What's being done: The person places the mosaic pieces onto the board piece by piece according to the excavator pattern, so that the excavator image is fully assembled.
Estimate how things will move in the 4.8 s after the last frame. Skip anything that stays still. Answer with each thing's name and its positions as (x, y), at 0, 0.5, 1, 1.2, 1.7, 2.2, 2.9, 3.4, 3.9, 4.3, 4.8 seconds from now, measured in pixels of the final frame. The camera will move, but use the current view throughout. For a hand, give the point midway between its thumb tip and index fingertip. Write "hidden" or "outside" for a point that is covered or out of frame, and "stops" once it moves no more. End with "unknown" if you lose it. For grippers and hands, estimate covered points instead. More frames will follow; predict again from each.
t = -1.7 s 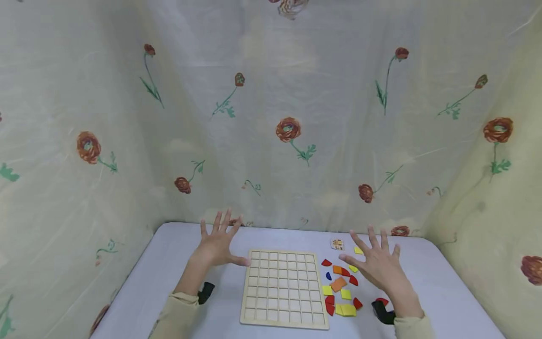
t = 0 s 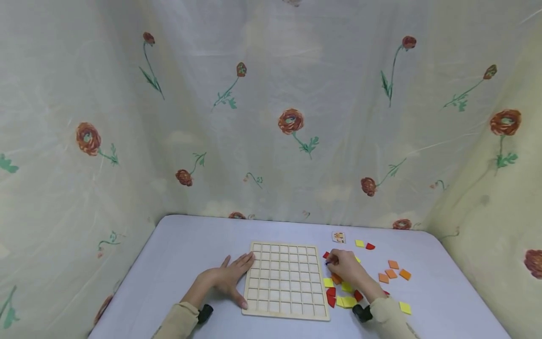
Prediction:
blue semicircle tile: (327, 263) (314, 265) (315, 266) (315, 267) (314, 266) (313, 265) (308, 270) (307, 269) (315, 267) (313, 269) (313, 264)
right hand: (327, 259) (316, 259) (316, 258) (317, 257) (316, 260) (314, 261) (315, 261) (310, 264) (317, 262) stops

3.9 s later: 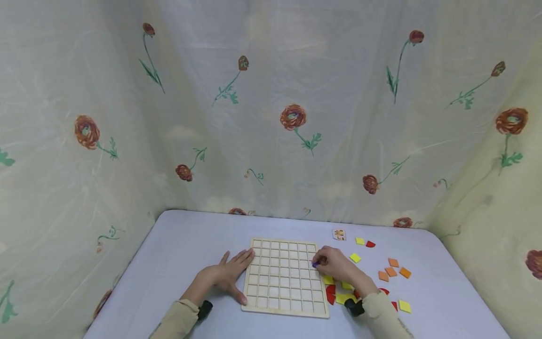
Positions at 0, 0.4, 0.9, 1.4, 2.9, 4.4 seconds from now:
right hand: (317, 259) (315, 257) (313, 258) (313, 258) (320, 257) (327, 274)

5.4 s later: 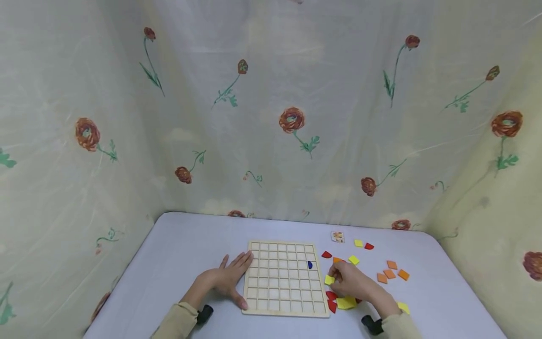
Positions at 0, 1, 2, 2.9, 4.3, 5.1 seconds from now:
yellow square tile: (329, 280) (313, 274) stops
orange square tile: (337, 260) (337, 260) (337, 260) (335, 261) (302, 264) (303, 265)
right hand: (330, 275) (317, 268) (341, 254) (336, 257) (306, 257) (312, 256)

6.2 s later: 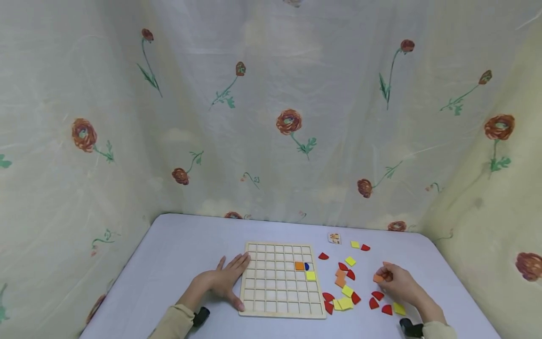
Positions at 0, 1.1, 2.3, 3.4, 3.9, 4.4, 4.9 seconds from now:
orange square tile: (379, 278) (303, 278) stops
orange square tile: (387, 275) (387, 275) (387, 275) (385, 277) (340, 271) (293, 277) (290, 275)
right hand: (375, 271) (304, 271) (342, 261) (384, 271) (341, 266) (297, 269) (293, 268)

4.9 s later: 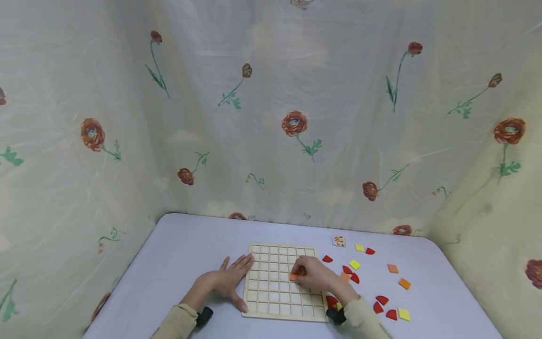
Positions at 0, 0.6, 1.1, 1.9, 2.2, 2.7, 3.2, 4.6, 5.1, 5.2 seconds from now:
orange square tile: (405, 283) (405, 283) (405, 283) (405, 283) (404, 282) (365, 273) (296, 273) (284, 276) stops
right hand: (297, 270) (297, 270) (310, 265) (400, 275) (399, 276) (362, 265) (299, 267) (289, 265) (350, 250) (363, 250)

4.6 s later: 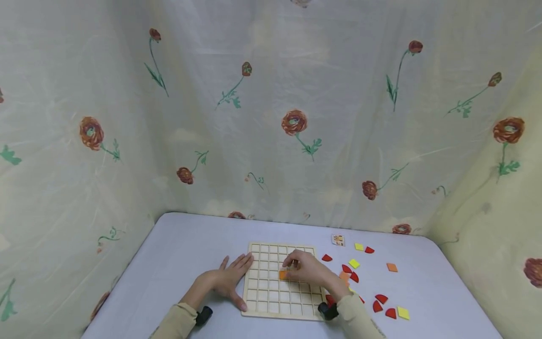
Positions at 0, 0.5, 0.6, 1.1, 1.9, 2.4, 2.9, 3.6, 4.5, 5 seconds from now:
orange square tile: (392, 267) (392, 267) (392, 267) (392, 266) (364, 259) (303, 265) (283, 267) stops
right hand: (289, 264) (349, 249) (363, 250) (388, 259) (362, 255) (306, 258) (287, 260) (288, 260) (288, 259) (317, 249)

